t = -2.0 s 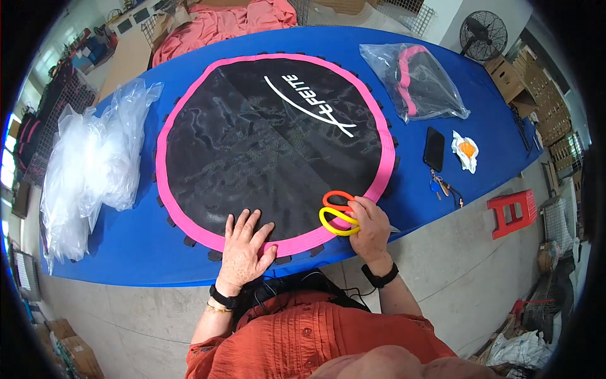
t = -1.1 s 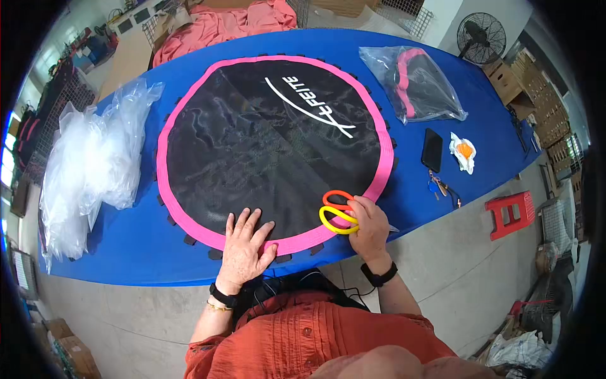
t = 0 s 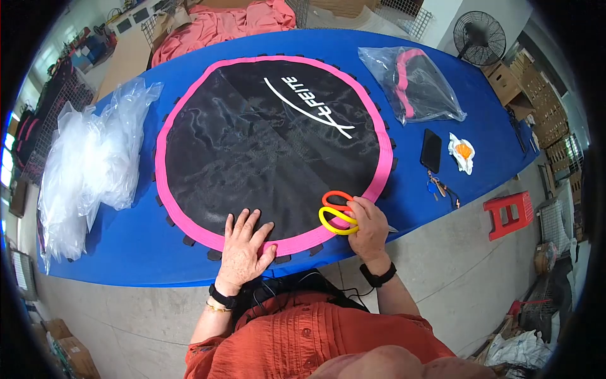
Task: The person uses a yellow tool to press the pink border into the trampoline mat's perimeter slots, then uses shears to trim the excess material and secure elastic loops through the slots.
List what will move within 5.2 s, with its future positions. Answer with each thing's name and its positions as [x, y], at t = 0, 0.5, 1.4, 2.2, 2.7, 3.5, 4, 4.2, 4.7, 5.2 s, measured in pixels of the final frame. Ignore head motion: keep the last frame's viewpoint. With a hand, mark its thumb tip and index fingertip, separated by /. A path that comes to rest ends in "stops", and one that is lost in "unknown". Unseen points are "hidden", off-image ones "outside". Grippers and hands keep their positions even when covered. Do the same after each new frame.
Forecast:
yellow and red handled scissors: [347, 217] [347, 216] [348, 217] [323, 182] [316, 170] [313, 160] [322, 156] [342, 150] [373, 138] [365, 144]
right hand: [352, 214]/[351, 202] [352, 214]/[351, 202] [354, 215]/[350, 201] [330, 183]/[323, 173] [325, 172]/[319, 166] [324, 161]/[315, 155] [334, 160]/[323, 150] [353, 156]/[343, 147] [371, 147]/[373, 138] [368, 153]/[366, 147]

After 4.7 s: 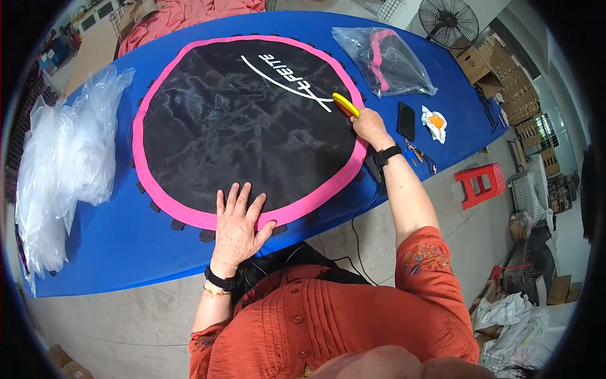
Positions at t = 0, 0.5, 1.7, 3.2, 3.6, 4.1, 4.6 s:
yellow and red handled scissors: [351, 110] [345, 116] [346, 124] [304, 140] [350, 178] [348, 184] [340, 170]
left hand: [273, 222]/[262, 195] [274, 222]/[261, 195] [274, 222]/[262, 195] [273, 222]/[262, 195] [269, 223]/[258, 196] [278, 223]/[275, 199] [331, 220]/[336, 189]
right hand: [350, 118]/[351, 110] [348, 123]/[346, 118] [348, 132]/[346, 126] [318, 140]/[308, 135] [360, 177]/[351, 173] [361, 185]/[351, 178] [350, 170]/[342, 165]

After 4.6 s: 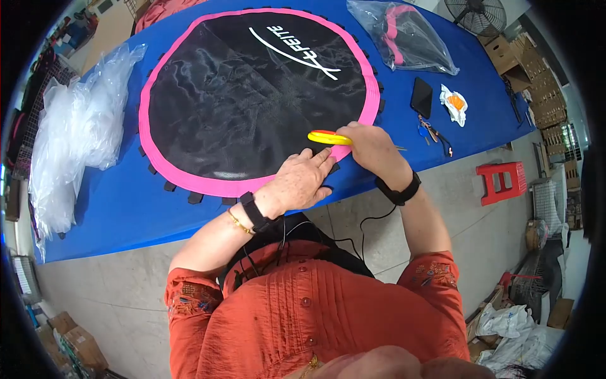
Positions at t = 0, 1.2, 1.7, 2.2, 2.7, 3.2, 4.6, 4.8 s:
yellow and red handled scissors: [339, 139] [320, 126] [324, 139] [327, 142] [328, 142] [331, 129] [325, 130] [325, 126]
right hand: [350, 139]/[341, 134] [331, 129]/[323, 119] [333, 144]/[326, 130] [333, 147]/[328, 137] [334, 149]/[328, 136] [331, 134]/[329, 121] [327, 137]/[325, 128] [326, 132]/[325, 124]

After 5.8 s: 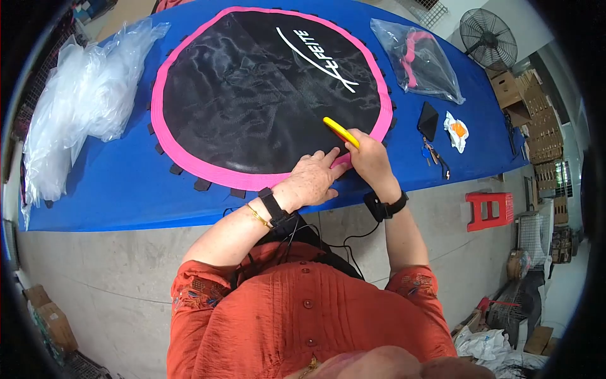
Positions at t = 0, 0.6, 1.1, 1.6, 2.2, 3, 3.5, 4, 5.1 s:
yellow and red handled scissors: [347, 136] [325, 105] [327, 106] [327, 110] [355, 107] [340, 102] [363, 108] [341, 134] [224, 157]
right hand: [347, 142]/[348, 134] [326, 113]/[325, 108] [328, 115]/[327, 108] [329, 119]/[327, 111] [355, 115]/[356, 110] [343, 110]/[343, 104] [369, 118]/[368, 114] [340, 141]/[340, 135] [345, 162]/[349, 148]

